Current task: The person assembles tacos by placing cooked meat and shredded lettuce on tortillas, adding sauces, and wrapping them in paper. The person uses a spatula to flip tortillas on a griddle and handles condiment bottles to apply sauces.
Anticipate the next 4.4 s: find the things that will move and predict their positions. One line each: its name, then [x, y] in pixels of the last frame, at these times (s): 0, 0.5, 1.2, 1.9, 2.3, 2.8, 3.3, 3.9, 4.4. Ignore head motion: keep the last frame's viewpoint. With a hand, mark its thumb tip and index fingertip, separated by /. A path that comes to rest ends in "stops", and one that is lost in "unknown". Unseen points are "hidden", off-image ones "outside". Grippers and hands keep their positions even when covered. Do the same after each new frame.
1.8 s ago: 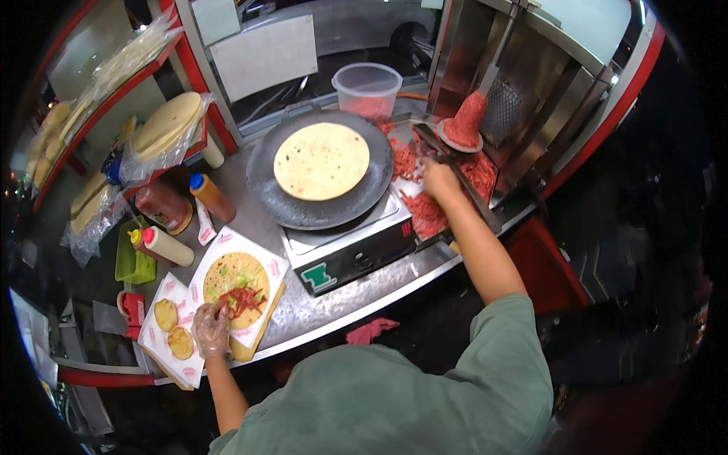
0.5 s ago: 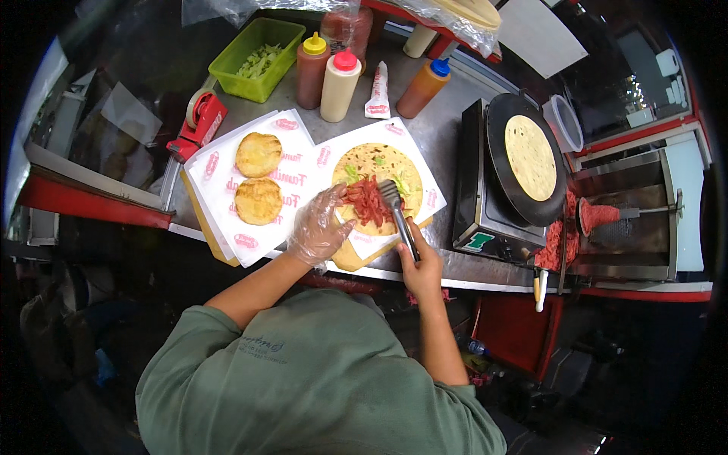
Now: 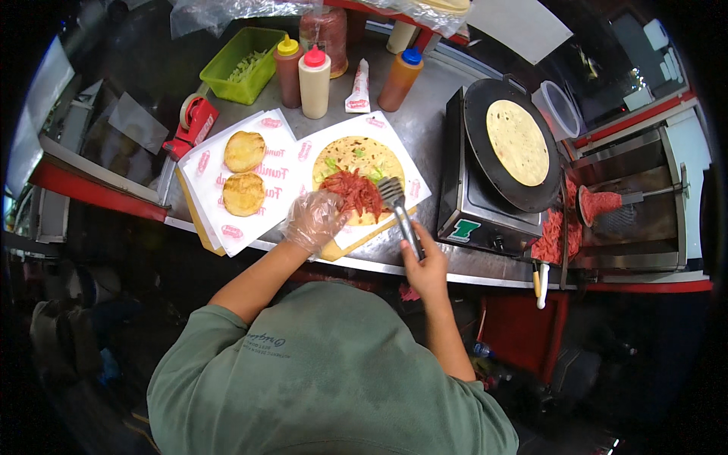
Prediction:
metal tongs: [403, 218] [409, 220] [417, 230] [404, 228] [514, 238] [589, 241] [599, 188] [590, 182] [607, 144]
left hand: [343, 215]/[338, 203] [343, 195]/[334, 183] [334, 184]/[332, 180] [329, 198]/[321, 187] [345, 222]/[340, 235] [527, 304]/[535, 285] [399, 288]/[395, 273] [387, 295]/[381, 281] [408, 297]/[403, 279]
right hand: [404, 243]/[415, 224] [404, 242]/[411, 222] [410, 257]/[423, 237] [398, 256]/[409, 234] [479, 261]/[489, 245] [558, 253]/[567, 246] [580, 199]/[579, 191] [575, 183]/[569, 190] [587, 148]/[583, 152]

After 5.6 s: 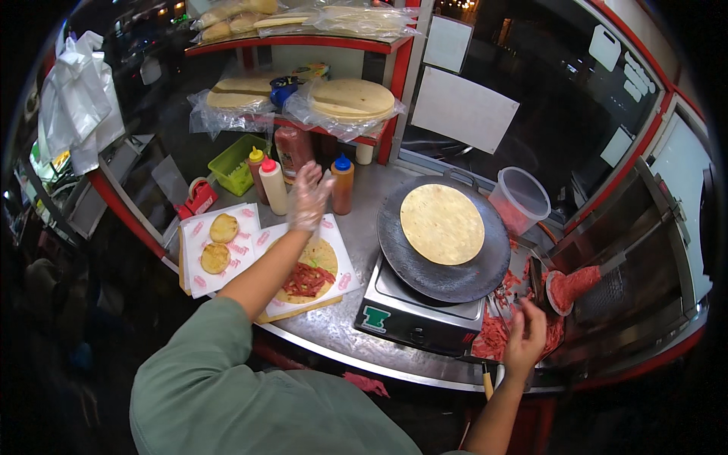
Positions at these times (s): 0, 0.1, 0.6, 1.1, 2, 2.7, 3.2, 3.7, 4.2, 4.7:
orange sauce bottle with blue cap: [341, 185] [350, 186] [318, 306] [314, 257] [376, 249] [285, 256] [353, 187] stops
mayonnaise bottle with red cap: [273, 187] [273, 187] [273, 187] [273, 187] [273, 187] [273, 187] [273, 200] [322, 282] [346, 266] [335, 246]
left hand: [330, 178]/[314, 164] [363, 175]/[338, 154] [241, 345]/[264, 321] [204, 329]/[227, 325] [255, 322]/[270, 320] [301, 226]/[319, 221] [287, 207]/[280, 185] [229, 330]/[246, 327] [238, 335]/[243, 331] [223, 344]/[226, 344]
right hand: [520, 314]/[523, 301] [470, 337]/[469, 329] [336, 295]/[337, 278] [297, 247]/[318, 236] [365, 232]/[385, 229] [253, 277]/[291, 238] [338, 202]/[371, 196] [338, 270]/[358, 259] [340, 263]/[360, 253] [339, 232]/[359, 228]

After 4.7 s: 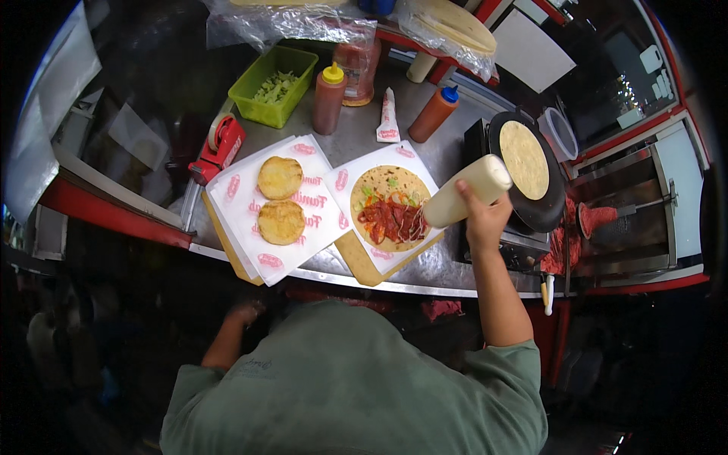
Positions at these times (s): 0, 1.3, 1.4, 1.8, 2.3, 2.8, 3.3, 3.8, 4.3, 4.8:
mayonnaise bottle with red cap: [465, 193] [414, 142] [409, 127] [307, 127] [326, 118] [339, 113] [337, 147] [315, 145] [293, 149] [336, 156]
left hand: [263, 310]/[263, 308] [250, 320]/[249, 320] [249, 321]/[247, 320] [234, 297]/[240, 301] [243, 322]/[241, 325] [239, 312]/[239, 316] [241, 320]/[242, 320] [248, 318]/[244, 311] [262, 310]/[265, 300] [285, 257]/[314, 255]
right hand: [465, 178]/[478, 170] [409, 129]/[418, 117] [397, 121]/[415, 100] [295, 124]/[310, 112] [316, 114]/[331, 101] [331, 104]/[343, 97] [329, 140]/[340, 129] [309, 135]/[314, 128] [278, 144]/[290, 132] [325, 148]/[334, 140]

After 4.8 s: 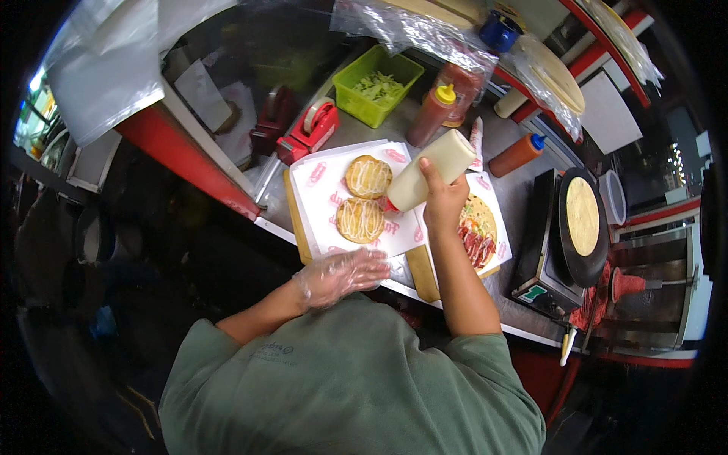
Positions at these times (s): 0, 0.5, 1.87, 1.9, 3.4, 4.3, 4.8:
metal tongs: hidden hidden hidden hidden [607, 302] [606, 211] [592, 258]
mayonnaise bottle with red cap: [430, 172] [399, 103] [418, 110] stops
red sauce bottle with yellow cap: [431, 116] [431, 115] [435, 167] [438, 161] [478, 201] [458, 138] [458, 138]
plain tortilla: [582, 216] [582, 216] [582, 216] [582, 216] [582, 216] [579, 213] [556, 242]
left hand: [360, 256]/[384, 260] [421, 95]/[393, 63] [321, 299]/[328, 282] [319, 298]/[326, 281] [494, 189]/[481, 151] [464, 276]/[469, 253] [391, 280]/[391, 271]
right hand: [422, 162]/[428, 155] [410, 133]/[442, 114] [417, 156]/[436, 142] [426, 149]/[442, 138] [539, 297]/[551, 285] [600, 218]/[597, 218] [589, 270]/[590, 266]

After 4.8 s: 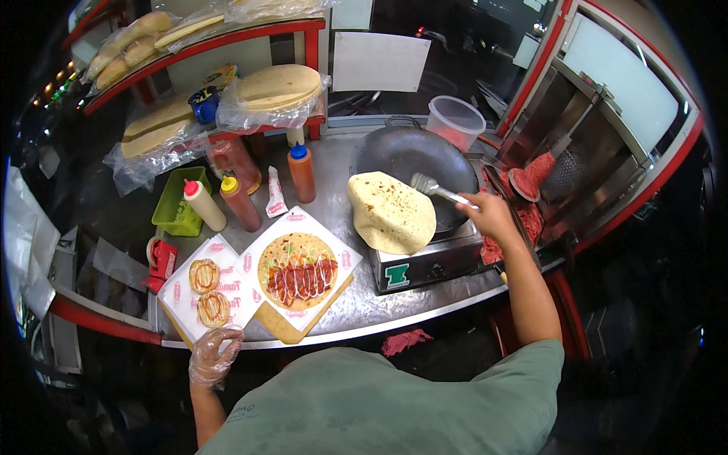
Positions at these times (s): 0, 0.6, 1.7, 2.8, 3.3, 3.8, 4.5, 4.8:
metal tongs: [444, 193] [455, 180] hidden [310, 297] [227, 304] [222, 303] [279, 310] [264, 299]
plain tortilla: [392, 213] [403, 181] [415, 175] stops
handful of shredded lettuce: hidden hidden hidden [198, 284] [209, 308] stops
left hand: [240, 344]/[237, 336] [329, 368]/[340, 357] [201, 215]/[210, 199] [209, 282]/[205, 275] [222, 324]/[195, 288] [166, 266]/[168, 259] [202, 320]/[200, 306] [189, 291]/[188, 286]
right hand: [460, 204]/[464, 198] [467, 188]/[471, 201] [407, 276]/[410, 251] [342, 311]/[337, 291] [261, 311]/[254, 293] [258, 323]/[256, 301] [306, 335]/[309, 313] [293, 319]/[294, 297]

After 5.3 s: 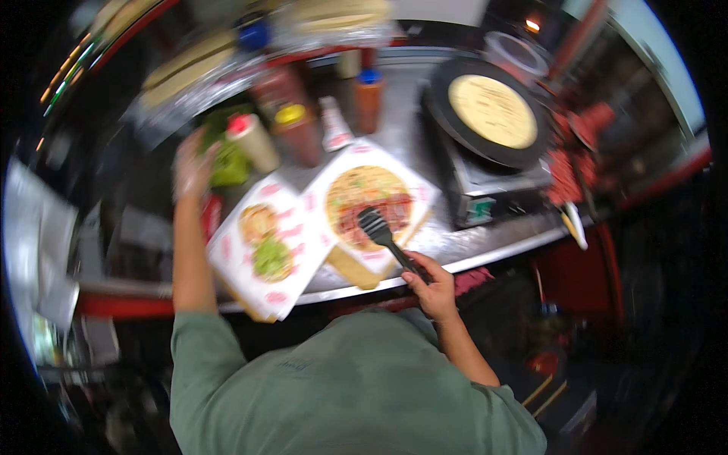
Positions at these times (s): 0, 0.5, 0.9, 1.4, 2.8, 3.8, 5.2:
metal tongs: [394, 246] [549, 120] [517, 51] [547, 114] hidden hidden [525, 133]
black stove knob: hidden [520, 209] [520, 209] [520, 209] [503, 196] [490, 184] [467, 212]
left hand: [215, 146]/[204, 129] [470, 306]/[469, 282] [470, 292]/[463, 276] [444, 293]/[439, 279] [341, 345]/[328, 346] unknown
right hand: [402, 274]/[407, 252] [559, 126]/[560, 139] [529, 64]/[522, 67] [556, 113]/[558, 124] [501, 205]/[510, 203] [501, 206]/[509, 204] [528, 136]/[526, 147]

